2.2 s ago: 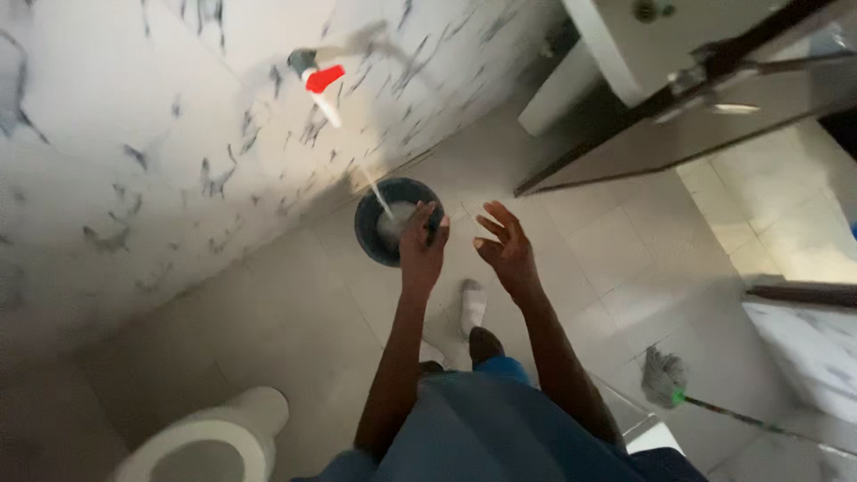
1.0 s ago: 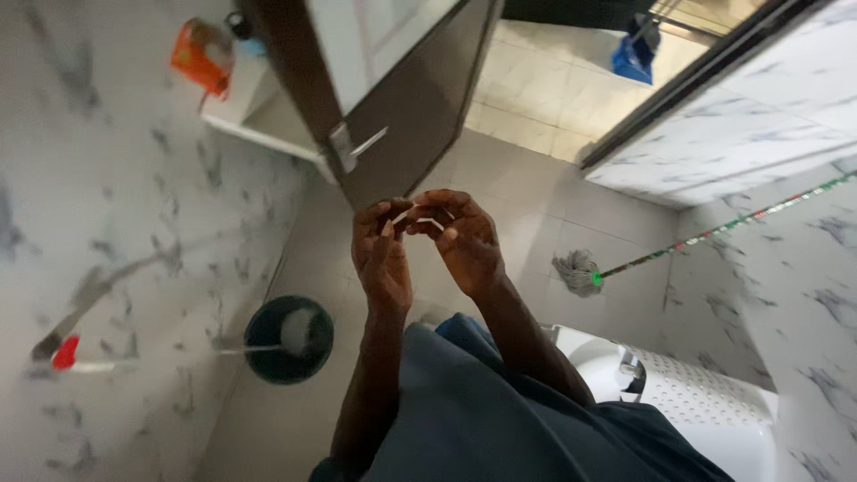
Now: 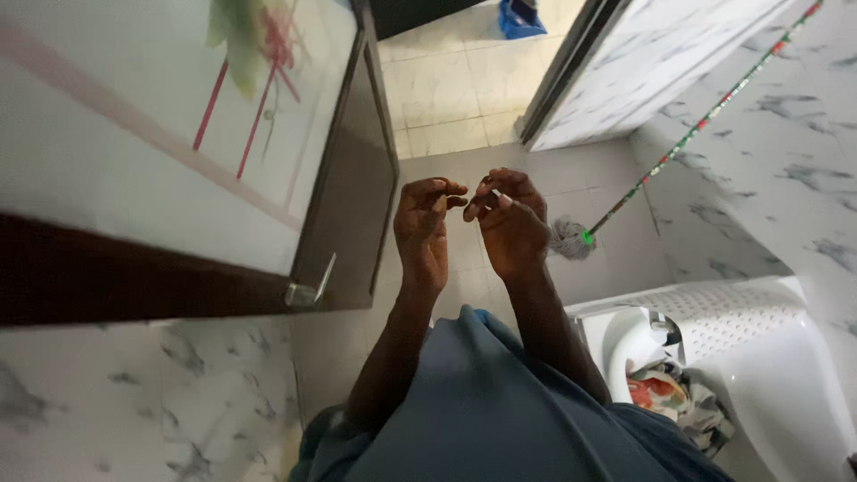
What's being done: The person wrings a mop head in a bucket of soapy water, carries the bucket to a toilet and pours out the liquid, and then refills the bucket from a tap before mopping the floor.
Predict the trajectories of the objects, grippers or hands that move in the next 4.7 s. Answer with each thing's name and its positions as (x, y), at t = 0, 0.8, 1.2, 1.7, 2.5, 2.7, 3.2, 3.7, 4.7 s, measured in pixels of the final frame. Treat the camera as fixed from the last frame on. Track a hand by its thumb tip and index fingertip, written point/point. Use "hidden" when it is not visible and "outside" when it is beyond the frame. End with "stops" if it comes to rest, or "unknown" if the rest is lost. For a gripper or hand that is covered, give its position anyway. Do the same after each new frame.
left hand: (441, 206)/(439, 186) (486, 156)/(489, 136) (539, 108)/(544, 92) (610, 65)/(615, 52) (668, 17)/(681, 15) (677, 41)/(688, 32) (715, 50)/(727, 38) (804, 82)/(784, 82) (801, 188)/(844, 161)
right hand: (506, 198)/(495, 176) (556, 173)/(557, 128) (624, 123)/(625, 86) (683, 79)/(687, 48) (711, 59)/(729, 49) (716, 68)/(730, 60) (739, 89)/(764, 91) (814, 134)/(797, 148) (794, 190)/(854, 191)

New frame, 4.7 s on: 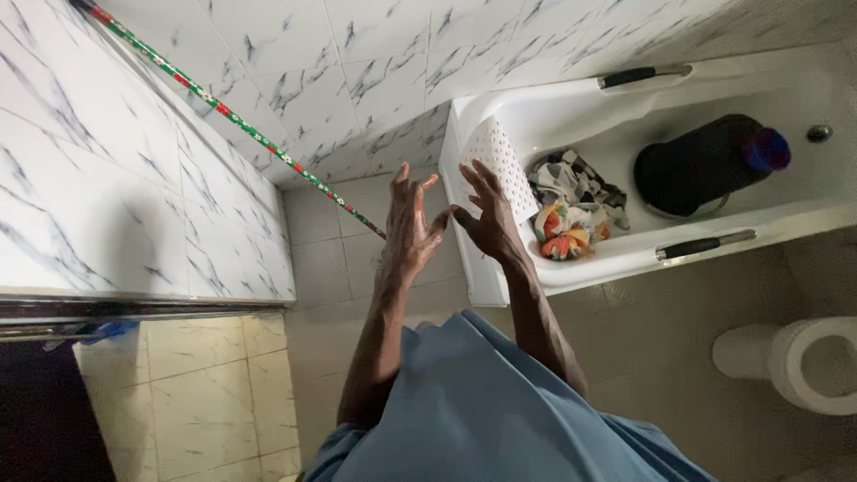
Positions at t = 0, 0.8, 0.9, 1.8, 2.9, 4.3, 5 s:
left hand: (455, 210)/(432, 174) (444, 220)/(432, 188) (438, 218)/(432, 190) (418, 246)/(409, 213) (441, 265)/(440, 251) (573, 363)/(587, 339) outside/(735, 466)
right hand: (453, 210)/(462, 166) (452, 234)/(476, 186) (451, 235)/(474, 191) (438, 256)/(461, 221) (473, 276)/(484, 255) (589, 356)/(619, 346) (715, 474)/(725, 464)

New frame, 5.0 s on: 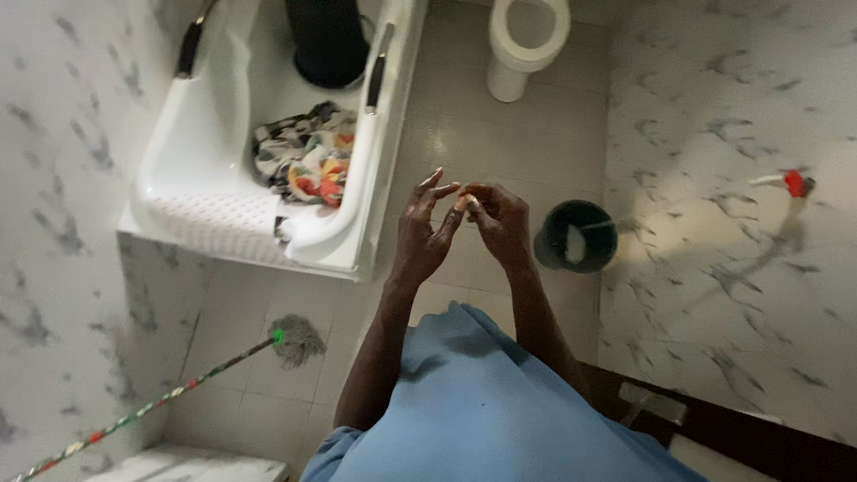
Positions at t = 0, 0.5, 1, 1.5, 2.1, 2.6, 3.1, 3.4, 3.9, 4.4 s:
left hand: (462, 209)/(455, 187) (529, 189)/(529, 173) (561, 147)/(566, 132) (580, 106)/(592, 92) (614, 100)/(610, 100) (692, 123)/(701, 125) (746, 150)/(741, 159) (765, 156)/(753, 165) (772, 171)/(761, 180) (759, 154)/(746, 170)
right hand: (469, 199)/(467, 187) (529, 186)/(529, 174) (556, 158)/(573, 136) (562, 122)/(585, 103) (616, 124)/(632, 123) (708, 153)/(720, 154) (761, 183)/(781, 189) (774, 176)/(792, 187) (779, 176)/(775, 185) (781, 187)/(761, 197)

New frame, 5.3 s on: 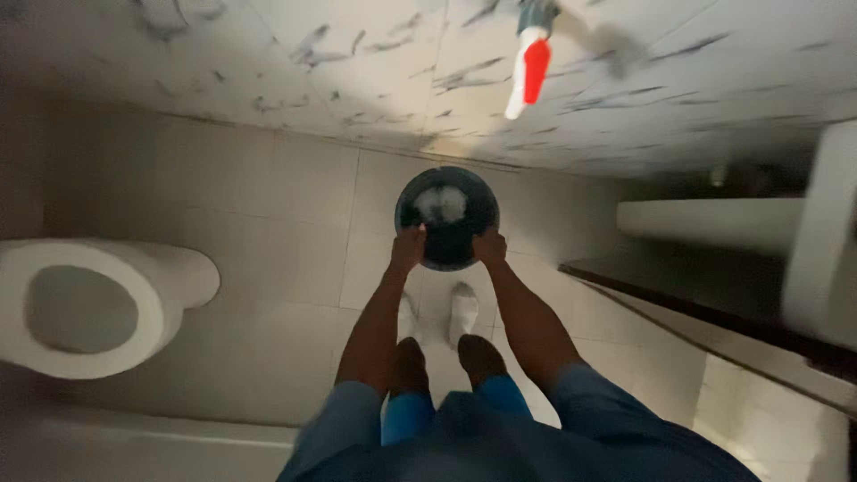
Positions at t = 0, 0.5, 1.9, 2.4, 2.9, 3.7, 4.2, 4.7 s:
dark teal plastic bucket: (447, 218) (447, 220) (351, 295) (254, 324) (196, 320) (186, 325) (138, 326) (6, 368)
left hand: (428, 223)/(421, 234) (411, 228)/(409, 221) (263, 383)/(237, 370) (162, 412)/(156, 405) (119, 392)/(129, 399) (113, 384)/(113, 396) (46, 410)/(44, 414) outside
right hand: (470, 233)/(481, 237) (473, 224)/(493, 213) (410, 246)/(397, 217) (228, 283)/(214, 253) (114, 272)/(113, 255) (51, 286)/(60, 274) (39, 267)/(50, 257) outside

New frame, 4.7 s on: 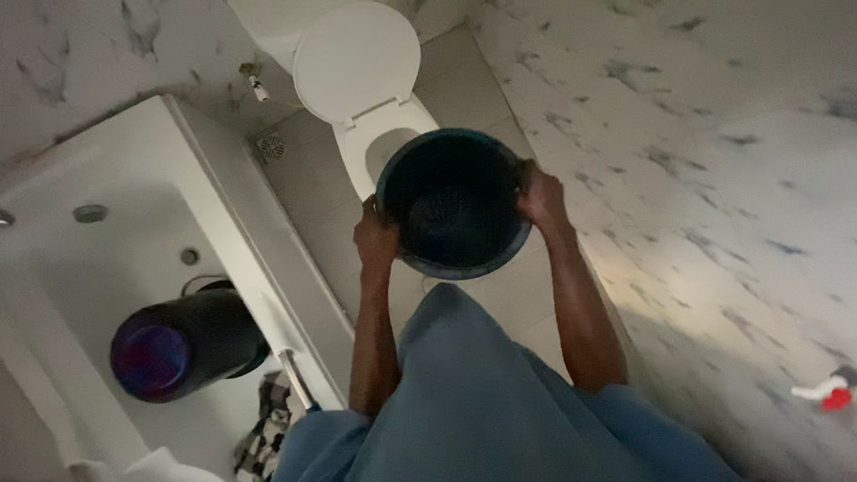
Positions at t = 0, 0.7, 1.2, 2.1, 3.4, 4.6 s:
dark teal plastic bucket: (454, 204) (524, 261) (568, 332) (628, 456) (596, 404) (577, 391)
left hand: (387, 215)/(376, 195) (451, 252)/(439, 243) (508, 304)/(496, 289) (614, 397)/(597, 374) (596, 370)/(594, 365) (586, 370)/(587, 362)
right hand: (520, 187)/(521, 164) (593, 266)/(609, 250) (631, 361)/(651, 351) outside (609, 441)/(613, 446) (577, 409)/(587, 427)

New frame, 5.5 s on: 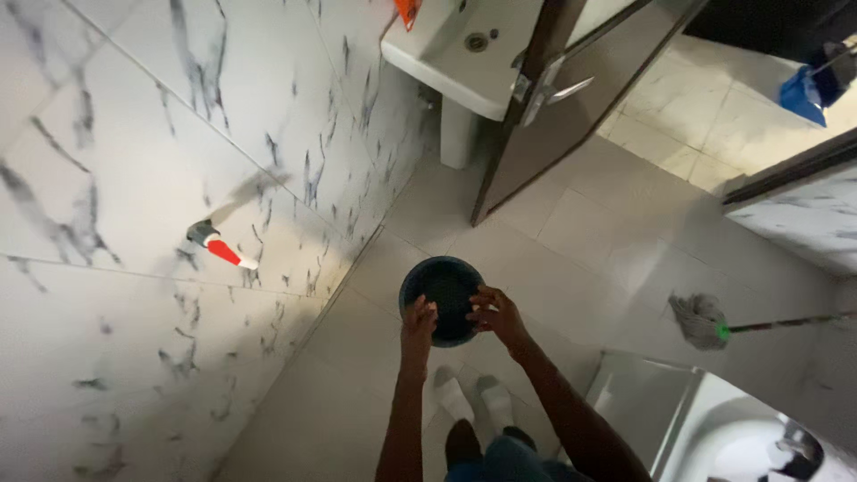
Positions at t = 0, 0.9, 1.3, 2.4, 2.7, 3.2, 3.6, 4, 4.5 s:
left hand: (432, 310)/(424, 300) (512, 316)/(505, 287) (621, 291)/(611, 264) outside outside outside outside outside outside
right hand: (472, 305)/(480, 286) (570, 335)/(560, 300) (680, 312)/(660, 276) outside outside outside outside outside outside

